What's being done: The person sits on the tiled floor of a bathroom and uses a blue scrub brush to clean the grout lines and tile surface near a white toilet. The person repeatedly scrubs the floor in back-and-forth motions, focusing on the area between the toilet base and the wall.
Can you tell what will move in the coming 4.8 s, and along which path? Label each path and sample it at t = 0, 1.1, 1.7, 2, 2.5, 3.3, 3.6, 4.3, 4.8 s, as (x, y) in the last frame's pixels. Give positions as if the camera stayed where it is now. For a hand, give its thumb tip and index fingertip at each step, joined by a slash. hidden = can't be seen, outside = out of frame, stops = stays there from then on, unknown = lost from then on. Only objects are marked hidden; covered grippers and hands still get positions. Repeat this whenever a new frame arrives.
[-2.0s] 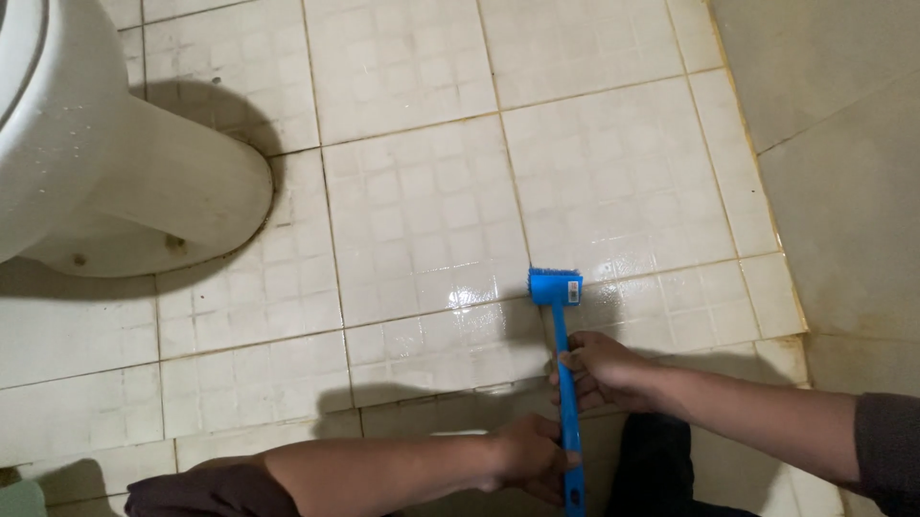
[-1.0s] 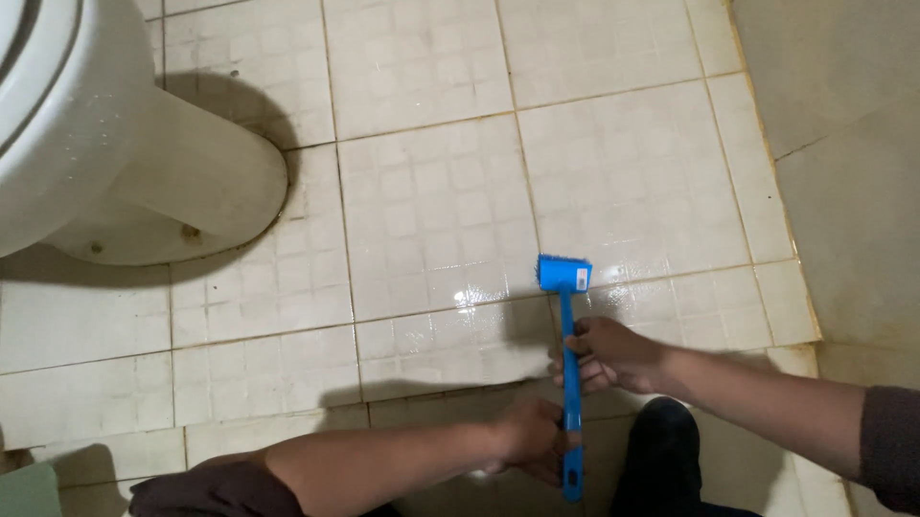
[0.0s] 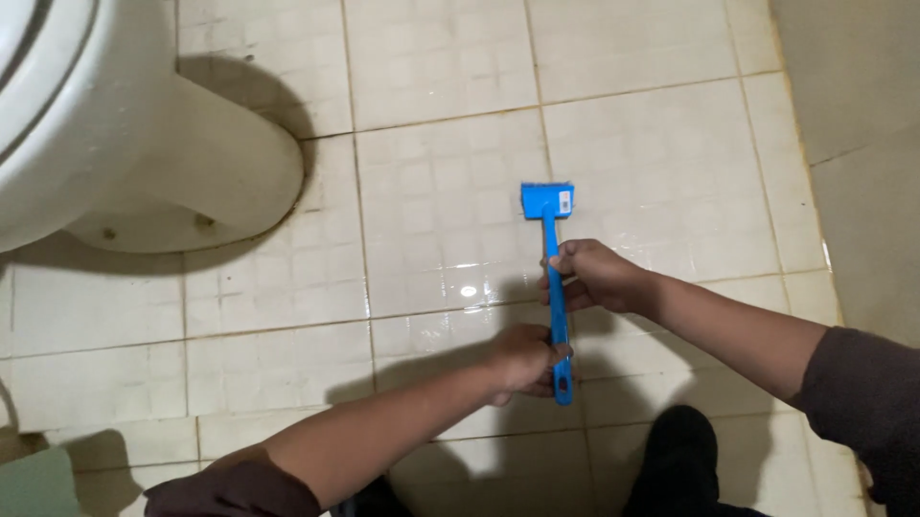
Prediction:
blue scrub brush: (553, 267) (432, 303) (560, 243) (607, 247) (561, 251) (445, 282) (443, 284) (479, 223) (616, 233)
left hand: (568, 346)/(571, 354) (474, 374)/(481, 376) (562, 310)/(569, 322) (607, 318)/(609, 330) (570, 317)/(576, 327) (468, 345)/(480, 349) (470, 356)/(481, 353) (493, 290)/(501, 294) (615, 297)/(617, 311)
right hand: (555, 258)/(546, 266) (425, 300)/(424, 310) (564, 228)/(547, 242) (615, 233)/(596, 242) (564, 232)/(550, 241) (444, 262)/(437, 273) (439, 272)/(432, 282) (482, 205)/(471, 219) (622, 216)/(607, 225)

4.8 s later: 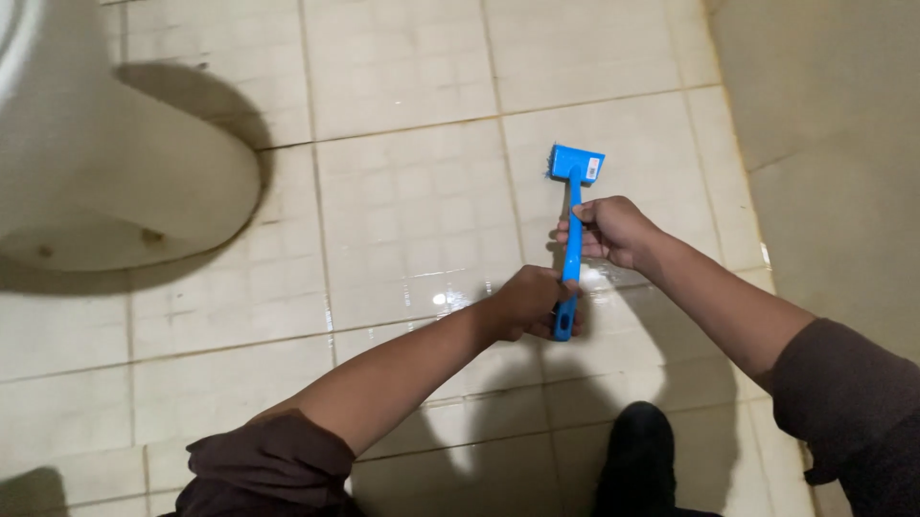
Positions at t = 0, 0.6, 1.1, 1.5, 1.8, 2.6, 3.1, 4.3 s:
blue scrub brush: (575, 223) (557, 226) (447, 240) (399, 255) (410, 290) (353, 297) (368, 259) (358, 248)
left hand: (577, 283)/(580, 297) (558, 286)/(560, 300) (469, 300)/(476, 312) (428, 313)/(436, 319) (440, 357)/(452, 357) (399, 349)/(413, 356) (413, 311)/(421, 317) (392, 309)/(406, 318)
right hand: (579, 207)/(566, 216) (561, 210)/(546, 216) (445, 223)/(436, 234) (394, 237)/(389, 248) (403, 274)/(398, 284) (345, 282)/(344, 291) (362, 243)/(362, 249) (353, 232)/(352, 237)

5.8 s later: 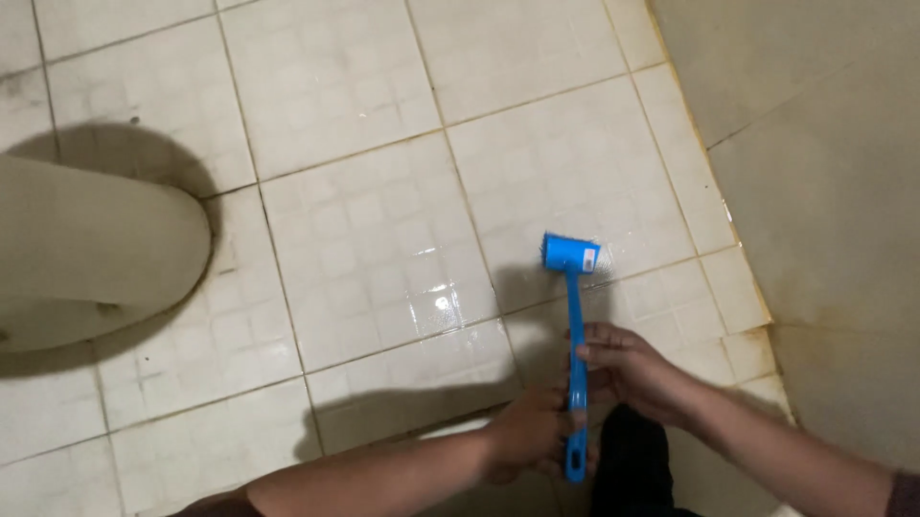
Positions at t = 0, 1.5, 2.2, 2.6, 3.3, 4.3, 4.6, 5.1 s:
blue scrub brush: (576, 330) (585, 280) (525, 362) (540, 288) (674, 310) (471, 263) (512, 248) (656, 247)
left hand: (582, 418)/(589, 419) (582, 356)/(587, 369) (528, 451)/(531, 463) (541, 363)/(547, 378) (665, 397)/(669, 391) (502, 338)/(512, 324) (528, 318)/(539, 305) (651, 319)/(664, 315)
right hand: (581, 348)/(568, 335) (591, 282)/(579, 274) (523, 365)/(514, 353) (546, 290)/(531, 284) (683, 309)/(672, 286) (478, 262)/(470, 244) (516, 244)/(512, 226) (659, 241)/(656, 225)

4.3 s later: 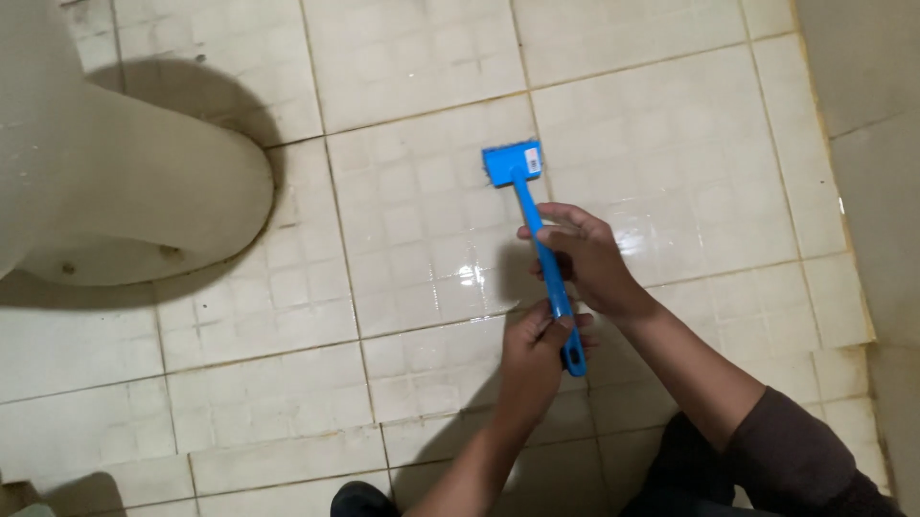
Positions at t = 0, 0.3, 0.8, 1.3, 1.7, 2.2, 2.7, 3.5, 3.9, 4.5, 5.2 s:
blue scrub brush: (536, 233) (582, 220) (755, 233) (676, 209) (542, 213) (517, 211) (652, 204) (683, 321) (709, 324) (708, 338) (661, 296)
left hand: (561, 317)/(573, 303) (592, 298)/(605, 284) (736, 314)/(751, 311) (681, 293)/(695, 283) (574, 291)/(583, 277) (539, 283)/(552, 272) (650, 282)/(664, 275) (668, 415)/(679, 419) (679, 412)/(693, 414) (670, 426)/(680, 428) (661, 390)/(667, 391)
right hand: (544, 233)/(536, 211) (589, 217)/(585, 194) (761, 227)/(758, 206) (687, 200)/(680, 180) (545, 208)/(541, 187) (516, 202)/(513, 184) (656, 194)/(655, 177) (690, 317)/(677, 305) (716, 327)/(703, 313) (713, 344)/(703, 335) (668, 291)/(661, 263)

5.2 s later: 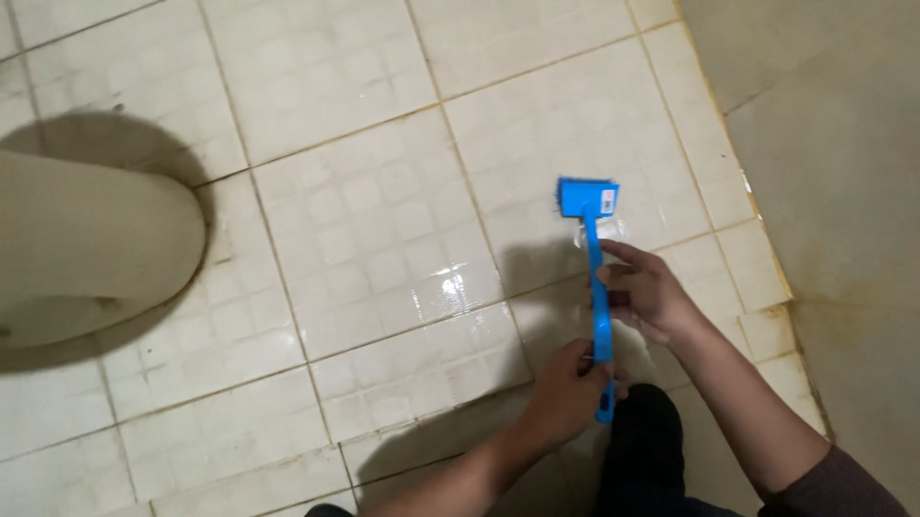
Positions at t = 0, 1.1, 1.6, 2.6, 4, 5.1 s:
blue scrub brush: (598, 276) (452, 369) (431, 362) (406, 353) (407, 364) (403, 378)
left hand: (608, 364)/(614, 365) (472, 503)/(476, 464) (463, 487)/(466, 467) (433, 446)/(434, 432) (441, 452)/(446, 441) (438, 462)/(453, 455)
right hand: (603, 270)/(597, 245) (441, 361)/(443, 346) (431, 366)/(431, 337) (410, 343)/(407, 342) (407, 356)/(406, 354) (403, 365)/(402, 367)

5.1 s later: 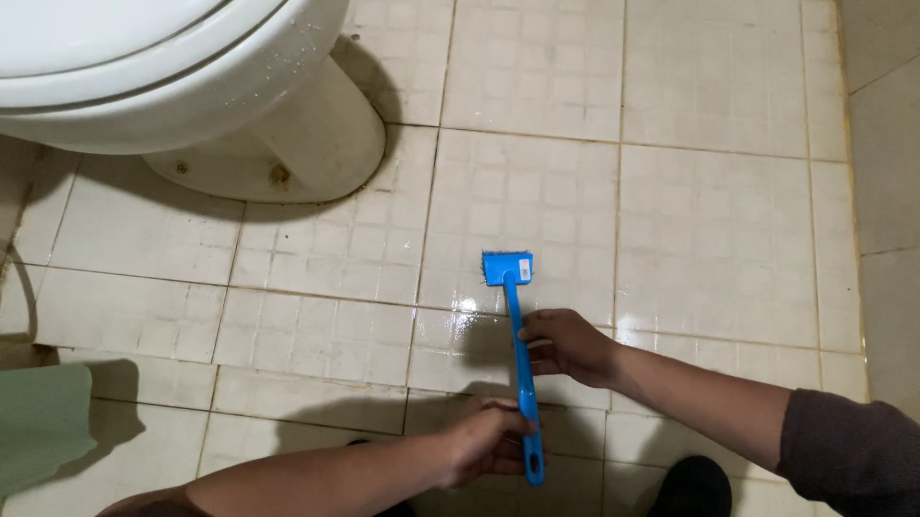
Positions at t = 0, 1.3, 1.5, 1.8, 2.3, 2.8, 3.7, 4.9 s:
blue scrub brush: (519, 340) (513, 314) (510, 284) (509, 321) (502, 311) (498, 324) (495, 288) (486, 293)
left hand: (529, 425)/(540, 428) (519, 396)/(517, 390) (513, 363)/(517, 367) (515, 399)/(519, 397) (514, 394)/(516, 391) (509, 412)/(508, 405) (494, 359)/(499, 359) (489, 371)/(494, 361)
right hand: (522, 330)/(517, 333) (517, 308)/(511, 308) (513, 280)/(508, 282) (513, 311)/(509, 314) (506, 306)/(503, 308) (504, 319)/(498, 319) (499, 278)/(504, 285) (490, 284)/(486, 289)

